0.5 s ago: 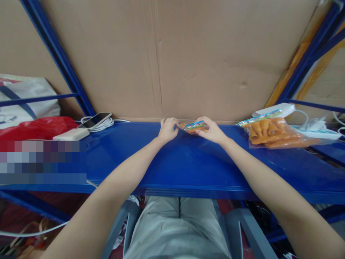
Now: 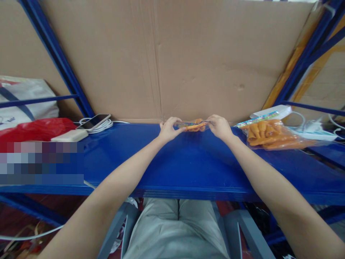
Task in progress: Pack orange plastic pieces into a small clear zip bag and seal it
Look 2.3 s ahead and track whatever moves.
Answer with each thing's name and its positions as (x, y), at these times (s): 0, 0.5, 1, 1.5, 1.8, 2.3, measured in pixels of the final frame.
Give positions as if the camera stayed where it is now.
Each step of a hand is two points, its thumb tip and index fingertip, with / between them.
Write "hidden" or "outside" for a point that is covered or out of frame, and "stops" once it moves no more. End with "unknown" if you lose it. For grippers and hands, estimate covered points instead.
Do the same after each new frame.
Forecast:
small clear zip bag: (193, 125) (200, 122) (204, 113) (204, 108) (202, 106) (179, 81)
bunch of orange plastic pieces: (196, 127) (200, 126) (202, 121) (200, 121) (200, 125) (200, 134)
left hand: (182, 127)/(182, 123) (189, 123)/(189, 127) (194, 111)/(194, 113) (192, 107)/(192, 106) (186, 100)/(188, 102) (151, 74)/(159, 76)
right hand: (208, 122)/(203, 124) (212, 119)/(211, 122) (217, 104)/(220, 105) (214, 92)/(219, 95) (213, 83)/(216, 88) (185, 77)/(187, 77)

